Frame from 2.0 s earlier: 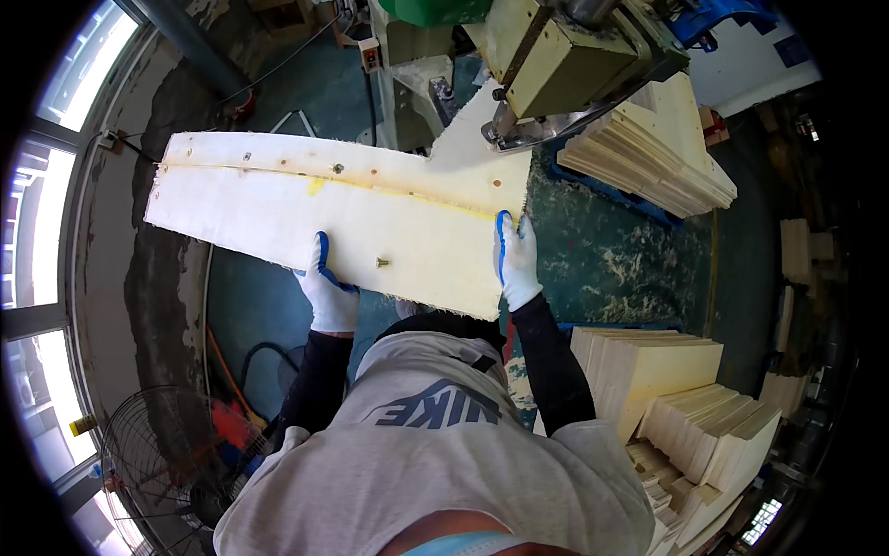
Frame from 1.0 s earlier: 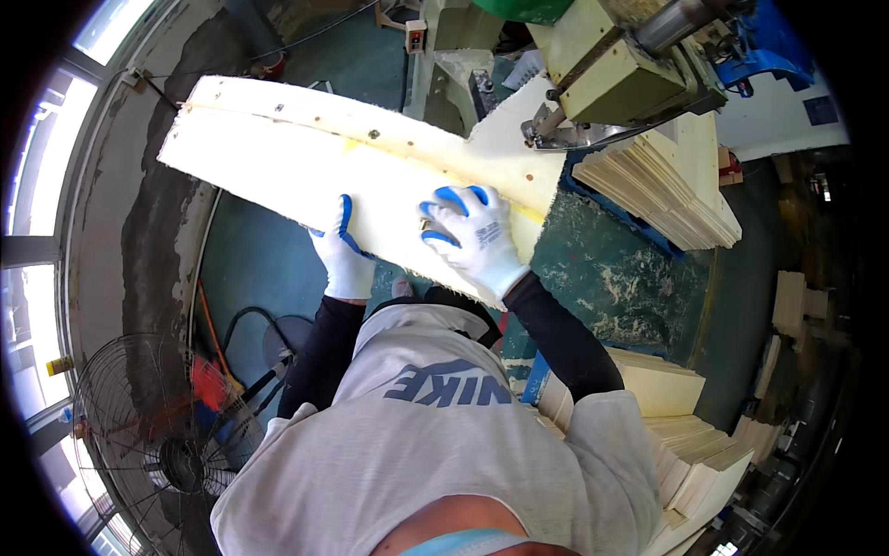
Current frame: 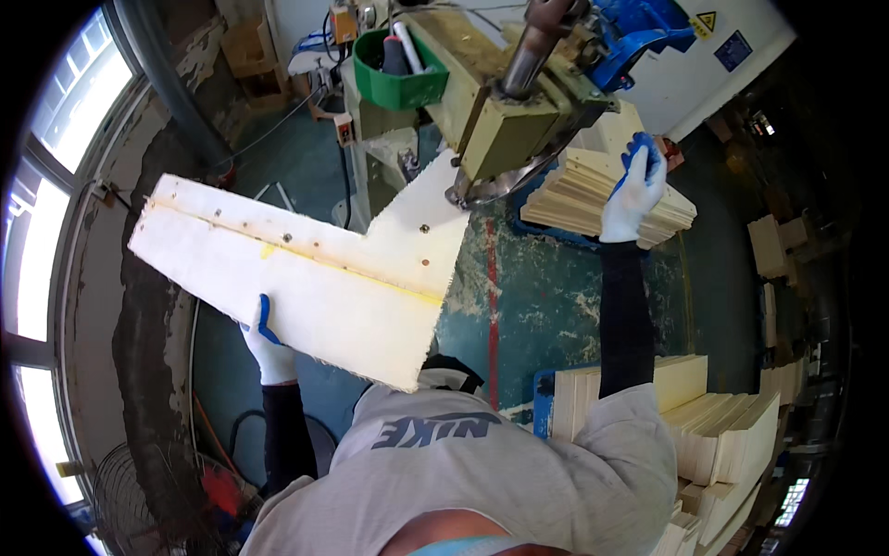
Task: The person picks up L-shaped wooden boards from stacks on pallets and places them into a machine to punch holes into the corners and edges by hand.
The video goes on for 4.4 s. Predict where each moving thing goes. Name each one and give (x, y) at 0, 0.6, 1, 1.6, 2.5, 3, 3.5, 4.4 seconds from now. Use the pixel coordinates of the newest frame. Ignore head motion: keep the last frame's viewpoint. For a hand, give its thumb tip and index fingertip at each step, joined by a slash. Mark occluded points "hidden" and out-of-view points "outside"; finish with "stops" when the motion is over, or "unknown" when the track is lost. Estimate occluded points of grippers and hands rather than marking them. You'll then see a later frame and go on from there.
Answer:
L-shaped plywood board with yellow streak: (333, 285) (278, 344) (284, 342) (281, 339) (382, 372) (603, 303) (647, 222) (637, 178)
left hand: (263, 300)/(246, 284) (202, 341)/(199, 326) (209, 332)/(207, 321) (207, 324)/(206, 315) (331, 368)/(344, 365) (585, 260)/(579, 255) (658, 190)/(651, 188) (621, 184)/(613, 184)
right hand: (641, 146)/(638, 135) (417, 251)/(407, 247) (417, 246)/(407, 243) (414, 252)/(409, 251) (503, 280)/(499, 278) (710, 333)/(713, 338) (675, 222)/(677, 220) (658, 174)/(659, 175)

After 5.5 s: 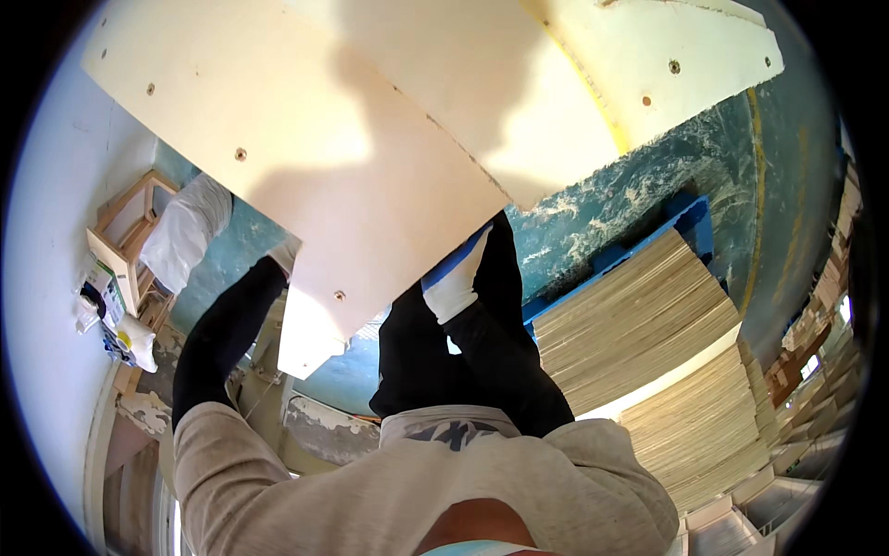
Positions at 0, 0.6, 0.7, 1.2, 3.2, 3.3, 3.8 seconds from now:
L-shaped plywood board with yellow streak: (556, 90) (556, 90) (556, 90) (443, 55) hidden hidden hidden
left hand: (336, 204)/(352, 203) (222, 115)/(238, 108) outside outside/(624, 7) (584, 432)/(589, 420) (588, 428)/(594, 417) (662, 360)/(688, 348)
right hand: (490, 218)/(456, 192) (637, 175)/(600, 143) (645, 158)/(608, 120) (664, 110)/(629, 72) (490, 450)/(492, 441) (499, 448)/(501, 440) (561, 409)/(554, 398)

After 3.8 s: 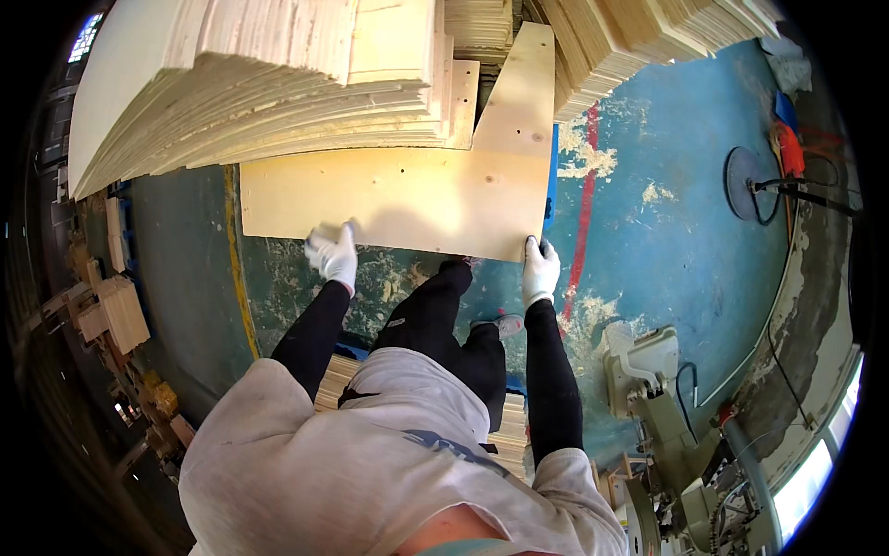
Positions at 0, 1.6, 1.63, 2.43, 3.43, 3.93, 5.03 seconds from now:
L-shaped plywood board: (431, 195) (537, 551) (537, 551) (584, 541) (727, 424) (747, 413) (752, 433)
left hand: (347, 225)/(310, 235) (580, 481)/(557, 477) (584, 491)/(564, 484) (583, 501)/(581, 500) (758, 360)/(749, 356) (788, 354)/(781, 359) (779, 382)/(775, 391)
right hand: (529, 237)/(532, 236) (527, 523)/(530, 519) (531, 519)/(533, 516) (505, 457)/(489, 459) (605, 465)/(603, 457) (600, 427)/(597, 419) (609, 457)/(606, 446)

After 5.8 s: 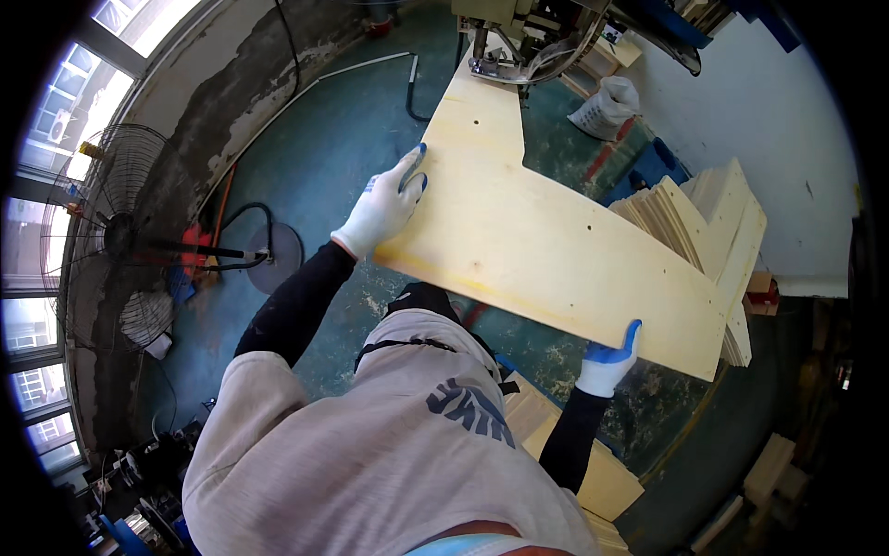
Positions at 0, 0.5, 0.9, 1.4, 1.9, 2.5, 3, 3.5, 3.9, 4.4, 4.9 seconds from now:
L-shaped plywood board: (528, 234) (532, 166) (527, 163) (522, 175) (524, 172) (429, 124) (431, 107) (435, 105) (424, 100) (344, 127) (357, 95)
left hand: (420, 185)/(418, 157) (435, 117)/(435, 99) (430, 116)/(430, 99) (420, 133)/(421, 110) (421, 142)/(421, 117) (323, 112)/(323, 93) (340, 86)/(343, 71) (352, 77)/(350, 60) (342, 77)/(341, 60) (258, 115)/(260, 100) (272, 81)/(275, 67)
right hand: (639, 324)/(632, 306) (646, 254)/(639, 241) (640, 254)/(630, 241) (630, 263)/(620, 250) (634, 265)/(625, 251) (560, 195)/(551, 182) (547, 179)/(540, 169) (545, 183)/(539, 172) (596, 206)/(585, 191) (500, 214)/(494, 201) (505, 166)/(504, 159)

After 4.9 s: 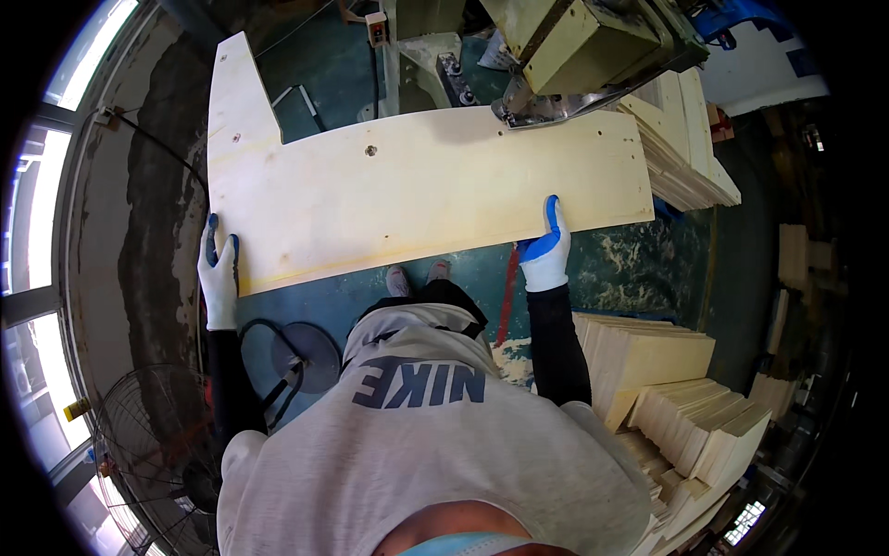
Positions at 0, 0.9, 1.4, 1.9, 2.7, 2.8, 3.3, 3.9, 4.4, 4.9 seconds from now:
L-shaped plywood board: (361, 202) (364, 185) (360, 183) (374, 193) (296, 263) (289, 264) (288, 247) (287, 238) (288, 247) (295, 253)
left hand: (229, 237)/(215, 217) (234, 209)/(217, 188) (229, 212)/(205, 192) (264, 225)/(247, 209) (169, 301)/(155, 283) (166, 307)/(152, 291) (177, 301)/(163, 289) (170, 296)/(157, 282) (172, 299)/(159, 287) (184, 312)/(170, 300)
right hand: (555, 201)/(541, 188) (554, 196)/(540, 184) (620, 200)/(608, 185) (648, 186)/(642, 176) (574, 240)/(558, 220) (566, 232)/(550, 213) (555, 194)/(545, 178) (549, 199)/(544, 186) (553, 196)/(547, 183) (573, 192)/(566, 181)

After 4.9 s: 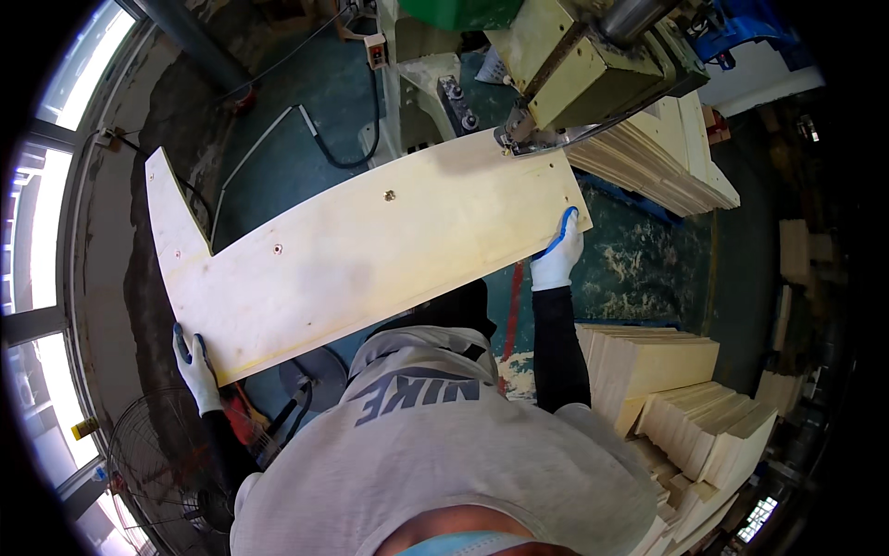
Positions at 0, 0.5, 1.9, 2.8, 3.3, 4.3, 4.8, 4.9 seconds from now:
L-shaped plywood board: (306, 282) (300, 277) (301, 278) (275, 294) (269, 264) stops
left hand: (195, 338)/(179, 326) (187, 325)/(172, 312) (186, 329)/(172, 317) (178, 363)/(164, 354) (166, 323)/(154, 312) (159, 317)/(146, 306) stops
right hand: (575, 212)/(567, 200) (572, 216)/(566, 206) (577, 213)/(570, 200) (535, 193)/(529, 182) (533, 194)/(527, 185) (520, 207)/(507, 212) (497, 222)/(490, 226) (497, 220)/(492, 224)

